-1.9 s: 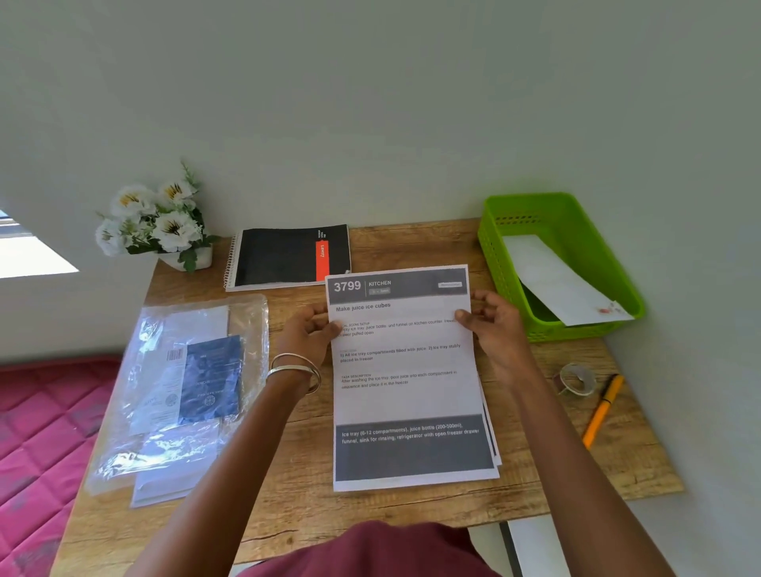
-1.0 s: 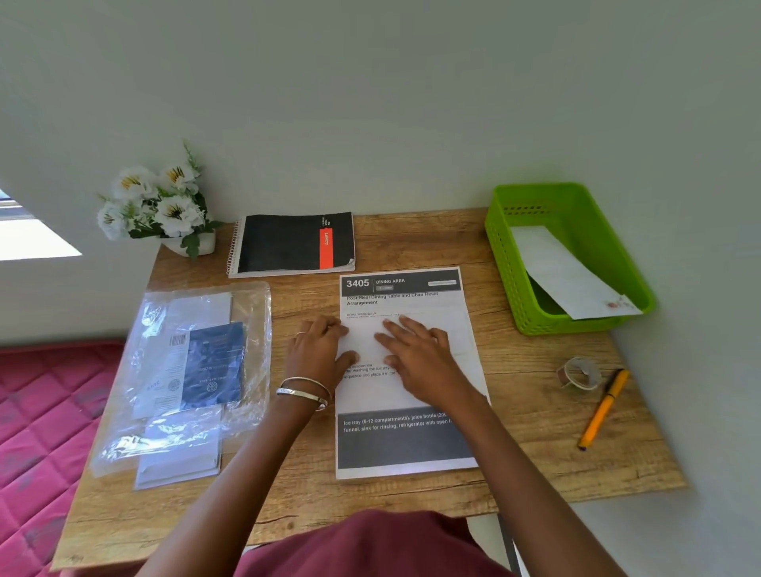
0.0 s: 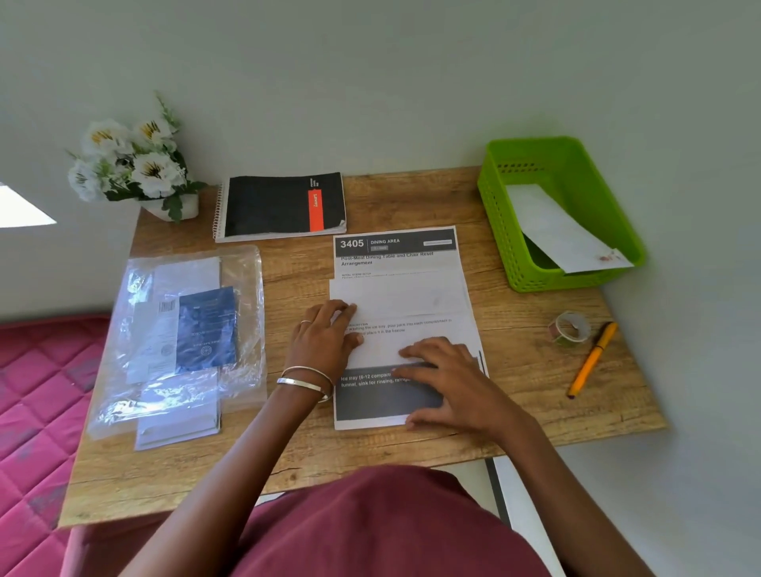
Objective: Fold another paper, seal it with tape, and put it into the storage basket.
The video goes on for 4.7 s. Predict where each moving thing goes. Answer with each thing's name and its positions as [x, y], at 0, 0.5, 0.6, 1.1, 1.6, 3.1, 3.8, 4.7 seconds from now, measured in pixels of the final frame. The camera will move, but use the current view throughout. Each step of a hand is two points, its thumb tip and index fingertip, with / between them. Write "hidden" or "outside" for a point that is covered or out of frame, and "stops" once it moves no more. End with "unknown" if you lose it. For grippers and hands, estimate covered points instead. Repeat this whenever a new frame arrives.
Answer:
printed paper sheet 3799: [392, 340] [395, 326] [394, 324] [390, 321] [401, 320] [398, 291] [399, 290] [407, 323]
left hand: [356, 334]/[350, 303] [350, 304]/[350, 314] [336, 284]/[349, 305] [359, 359]/[349, 297] [358, 355]/[365, 310] [347, 307]/[327, 261] [361, 316]/[358, 281] [353, 330]/[342, 293]
right hand: [402, 417]/[392, 367] [419, 355]/[415, 349] [419, 337]/[417, 320] [391, 353]/[412, 304] [452, 357]/[456, 321] [449, 297]/[468, 257] [426, 306]/[435, 273] [461, 302]/[464, 296]

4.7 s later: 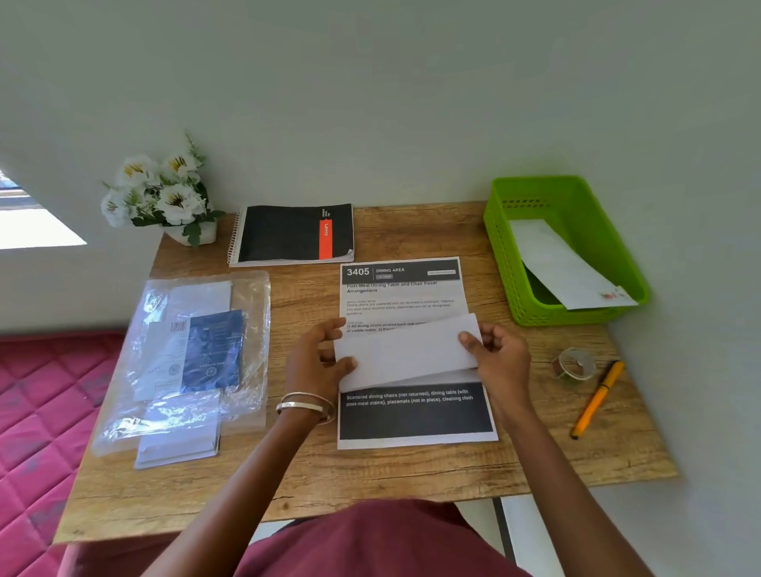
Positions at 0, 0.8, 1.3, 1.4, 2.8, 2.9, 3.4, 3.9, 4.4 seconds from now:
printed paper sheet 3799: [408, 352] [394, 368] [379, 386] stops
white envelope with yellow flap strip: [184, 394] [184, 394] [184, 394] [184, 398] [126, 440] [98, 445] [157, 294] [261, 352] [316, 385]
left hand: [354, 357]/[345, 321] [295, 382]/[301, 366] [151, 462]/[136, 456] [145, 457]/[138, 453] [157, 463]/[131, 425] [153, 463]/[133, 425] [82, 384]/[75, 329] [223, 348]/[239, 340] [279, 352]/[296, 349]
right hand: [462, 333]/[465, 328] [421, 342]/[427, 328] [226, 429]/[212, 416] [213, 442]/[202, 431] [139, 453]/[155, 445] [100, 437]/[122, 435] [221, 258]/[202, 279] [361, 301]/[347, 293] [398, 346]/[410, 322]

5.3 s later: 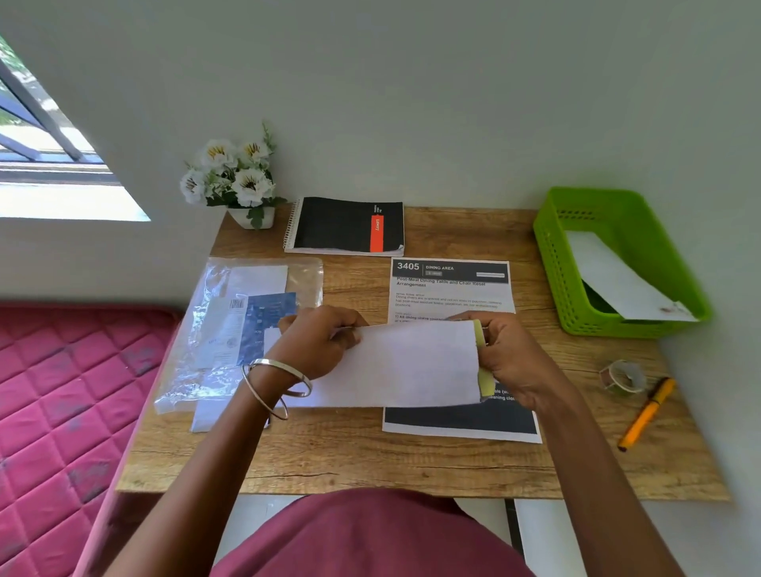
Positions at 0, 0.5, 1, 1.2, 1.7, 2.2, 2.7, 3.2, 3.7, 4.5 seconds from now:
white envelope with yellow flap strip: [375, 365] [376, 346] [377, 351] [370, 340] [377, 337] [372, 338] [379, 342] [385, 335] [363, 340] [365, 349]
left hand: [354, 326]/[368, 330] [393, 400]/[388, 295] [397, 389]/[392, 299] [390, 376]/[375, 293] [397, 373]/[380, 292] [395, 374]/[379, 284] [412, 389]/[381, 279] [404, 379]/[391, 282] [409, 381]/[398, 287] [414, 391]/[409, 292]
right hand: [444, 347]/[438, 328] [447, 336]/[441, 319] [440, 330]/[462, 286] [459, 311]/[466, 303] [440, 327]/[460, 294] [443, 326]/[453, 323] [451, 322]/[453, 301] [452, 311]/[446, 320] [444, 324]/[453, 326] [439, 341]/[442, 322]

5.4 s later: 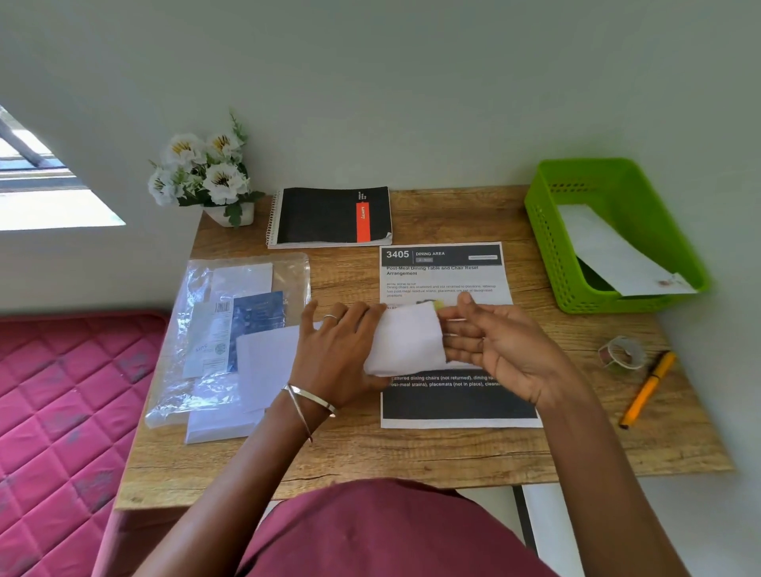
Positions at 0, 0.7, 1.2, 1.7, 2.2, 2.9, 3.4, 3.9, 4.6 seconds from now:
printed paper sheet 3799: [458, 363] [458, 341] [461, 334] [507, 279] [486, 308] hidden hidden hidden hidden
white envelope with yellow flap strip: [366, 350] [346, 338] [342, 338] [339, 327] [342, 327] [362, 346] [360, 342] [363, 341] [367, 349]
left hand: [395, 378]/[379, 307] [380, 372]/[348, 298] [377, 374]/[348, 297] [367, 356]/[342, 285] [370, 360]/[345, 288] [403, 374]/[374, 292] [404, 373]/[369, 288] [403, 372]/[371, 288] [403, 379]/[372, 284]
right hand: [456, 298]/[437, 316] [472, 347]/[519, 326] [510, 321]/[514, 315] [579, 298]/[594, 287] [553, 300]/[564, 290] [439, 310]/[435, 305] [440, 328]/[456, 288] [441, 317]/[432, 313] [465, 307]/[455, 302]

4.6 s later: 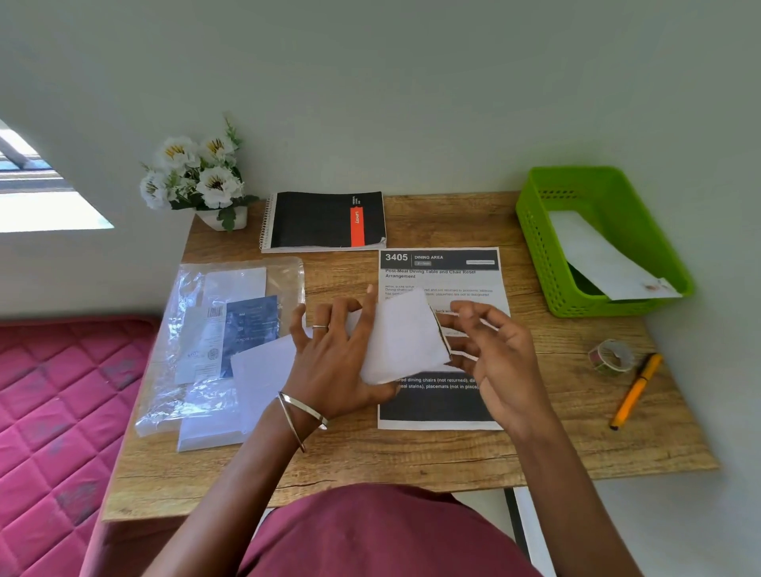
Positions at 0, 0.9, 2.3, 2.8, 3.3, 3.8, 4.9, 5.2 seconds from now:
white envelope with yellow flap strip: [363, 353] [364, 306] [431, 335] [431, 341] [415, 343] stops
small green stamp sticker: hidden hidden hidden hidden hidden [599, 355] [550, 355] [533, 353]
left hand: [399, 383]/[368, 288] [363, 300]/[367, 290] [358, 356]/[347, 335] [364, 352]/[354, 316] [521, 356]/[525, 345] [598, 351]/[598, 336] [536, 343]/[542, 344] [522, 336]/[532, 338]
right hand: [460, 312]/[450, 307] [472, 312]/[467, 287] [507, 329]/[516, 317] [528, 334]/[534, 319] [635, 393]/[617, 361] [608, 369]/[605, 355] [597, 366]/[603, 358] [582, 358]/[596, 347]

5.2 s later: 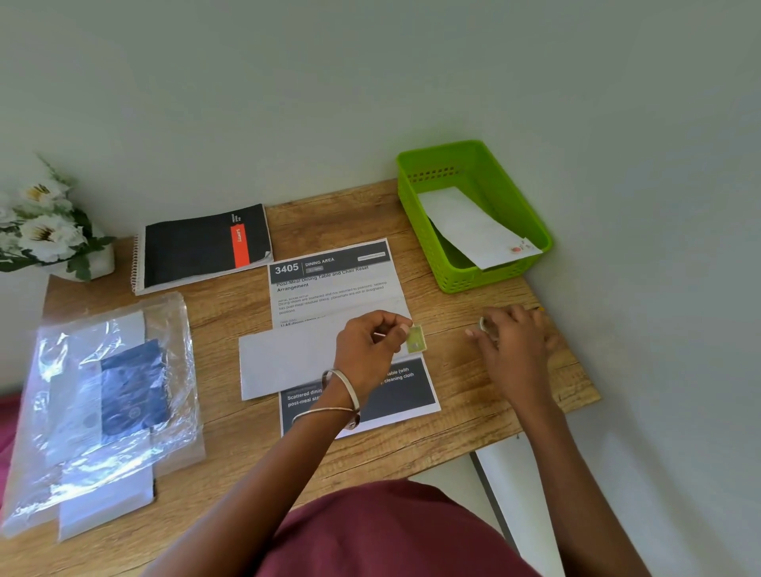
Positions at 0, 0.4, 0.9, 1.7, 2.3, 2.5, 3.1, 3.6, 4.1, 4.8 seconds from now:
white envelope with yellow flap strip: [319, 350] [319, 350] [319, 350] [319, 350] [319, 350] [319, 350] [319, 350] [319, 350] [331, 347] [324, 309]
small green stamp sticker: [415, 339] [385, 352] [387, 304] [385, 308] [384, 310] [385, 309] [382, 309] [384, 309] [383, 310] [396, 288]
left hand: [403, 325]/[411, 325] [384, 332]/[384, 307] [370, 305]/[369, 303] [378, 304]/[376, 304] [376, 309]/[371, 307] [377, 308]/[372, 306] [372, 309]/[369, 303] [371, 320]/[372, 313] [273, 354]/[227, 343] [236, 292]/[240, 288]
right hand: [468, 330]/[479, 316] [395, 343]/[393, 319] [396, 301]/[407, 299] [389, 303]/[404, 295] [394, 297]/[412, 291] [395, 301]/[414, 288] [388, 294]/[420, 283] [393, 296]/[415, 287] [389, 344]/[401, 323] [414, 294]/[431, 277]

